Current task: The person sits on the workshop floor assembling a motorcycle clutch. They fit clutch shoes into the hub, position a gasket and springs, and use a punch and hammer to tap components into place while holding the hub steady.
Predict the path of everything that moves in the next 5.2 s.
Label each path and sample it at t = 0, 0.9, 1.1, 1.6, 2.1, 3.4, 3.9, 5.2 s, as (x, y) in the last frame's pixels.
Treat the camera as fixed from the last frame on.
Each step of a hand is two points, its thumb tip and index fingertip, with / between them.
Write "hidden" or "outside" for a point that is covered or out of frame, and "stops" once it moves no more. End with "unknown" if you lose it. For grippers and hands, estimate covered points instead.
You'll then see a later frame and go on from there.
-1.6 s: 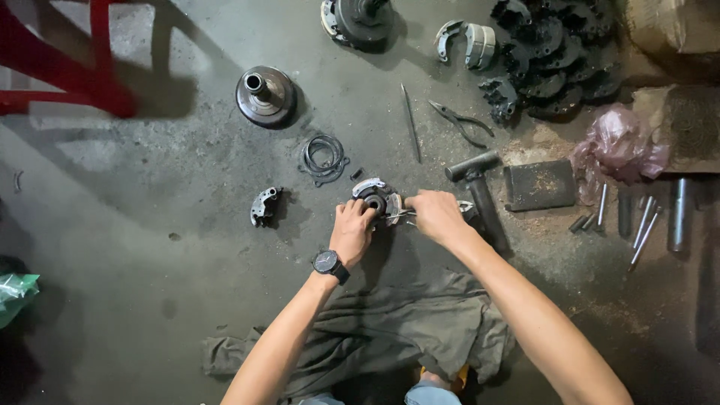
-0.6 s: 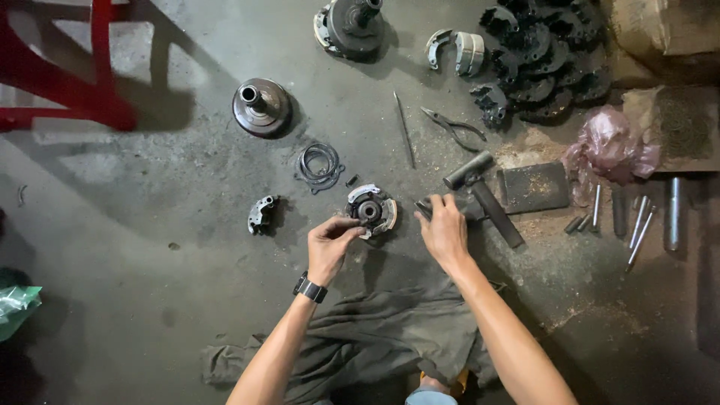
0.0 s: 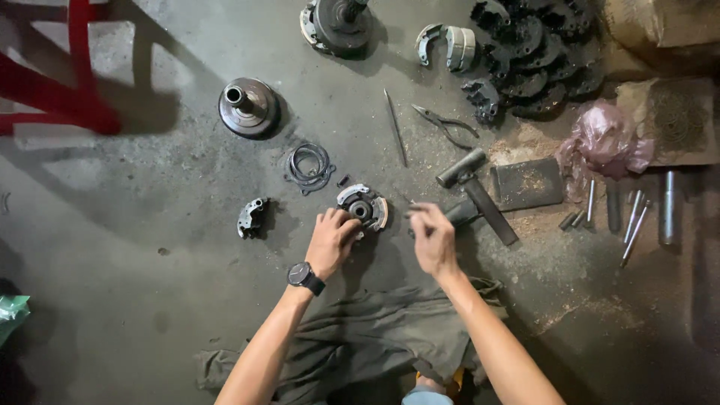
dark metal pliers: (419, 214) (395, 209) (386, 219) (393, 211) (402, 239) (367, 225) (365, 227) (364, 233)
small dark spring: (342, 180) (342, 180) (342, 180) (342, 180) (342, 180) (342, 188) (347, 191) (346, 209)
left hand: (357, 236)/(360, 224) (355, 235)/(363, 220) (356, 233)/(364, 221) (355, 235)/(362, 222) (341, 225)/(331, 200) (329, 192)/(334, 181) (336, 198)/(339, 186) (336, 224)/(347, 203)
right hand: (419, 214)/(412, 211) (382, 200)/(389, 205) (375, 209)/(380, 211) (379, 201)/(384, 206) (393, 235)/(390, 222) (367, 236)/(354, 236) (364, 240)/(357, 239) (360, 249)/(362, 252)

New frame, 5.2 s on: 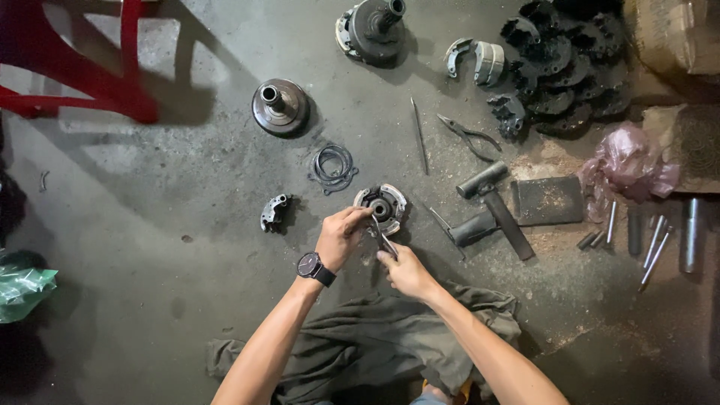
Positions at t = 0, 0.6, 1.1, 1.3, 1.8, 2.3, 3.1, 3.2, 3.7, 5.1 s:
dark metal pliers: (384, 240) (389, 242) (382, 245) (380, 245) (382, 242) (383, 242) (386, 245) (399, 240) (413, 233) (411, 227)
left hand: (358, 228)/(372, 208) (343, 213)/(345, 196) (349, 210)/(348, 199) (347, 208)/(351, 197) (362, 223)/(363, 211) (365, 228)/(368, 214) (367, 225)/(370, 212) (357, 221)/(358, 211) (384, 250)/(383, 241) (380, 241)/(381, 228)
right hand: (379, 255)/(381, 259) (388, 252)/(386, 267) (381, 254)/(390, 270) (379, 253)/(384, 267) (382, 253)/(389, 259) (381, 251)/(384, 259) (387, 259)/(384, 262) (394, 257)/(387, 258) (400, 241)/(397, 237) (401, 217)/(403, 216)

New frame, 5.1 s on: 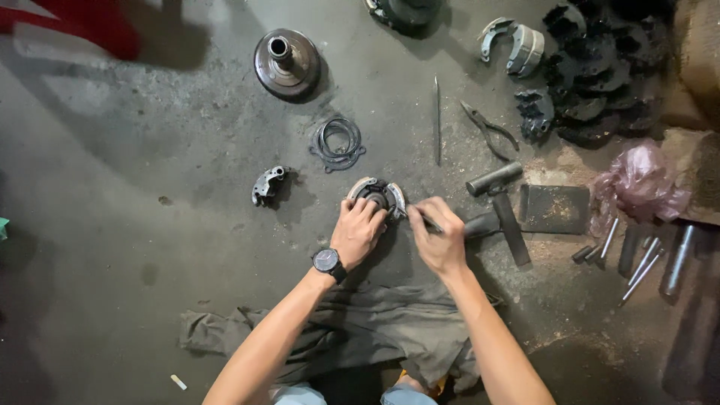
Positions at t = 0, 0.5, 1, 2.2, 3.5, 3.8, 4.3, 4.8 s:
clutch hub with shoes: (376, 202) (376, 203) (383, 206) (386, 212) stops
dark metal pliers: (428, 222) (419, 216) (468, 149) (482, 141) stops
thin metal spring hook: (454, 238) (454, 238) (454, 238) (415, 218) (382, 220) (381, 221) stops
left hand: (383, 227)/(386, 213) (384, 226)/(387, 212) (373, 231)/(366, 199) (377, 240)/(357, 190) (373, 222)/(367, 185) (370, 220)/(366, 186) (369, 219)/(364, 190) (363, 218)/(364, 190)
right hand: (414, 207)/(416, 206) (398, 203)/(401, 199) (453, 163)/(464, 167) (417, 228)/(415, 212) (394, 241)/(397, 235) (397, 232)/(398, 231) (395, 227)/(397, 228) (387, 237)/(388, 239)

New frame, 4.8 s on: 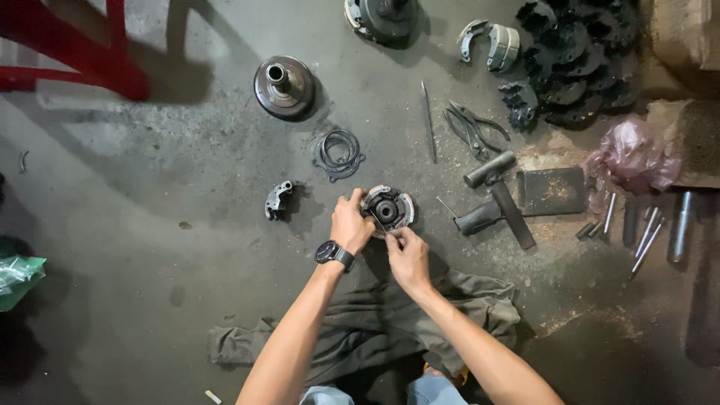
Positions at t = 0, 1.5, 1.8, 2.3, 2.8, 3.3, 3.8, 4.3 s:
left hand: (366, 218)/(364, 192) (378, 214)/(366, 199) (380, 238)/(399, 194) (397, 248)/(375, 219) (392, 244)/(375, 215) (383, 221)/(377, 195) (379, 217)/(376, 198) (381, 202)/(378, 188)
right hand: (390, 234)/(391, 236) (385, 209)/(387, 204) (439, 208)/(453, 208) (410, 219)/(414, 215) (405, 234)/(407, 232) (399, 236)/(398, 242) (399, 227)/(400, 228) (393, 211)/(394, 208)

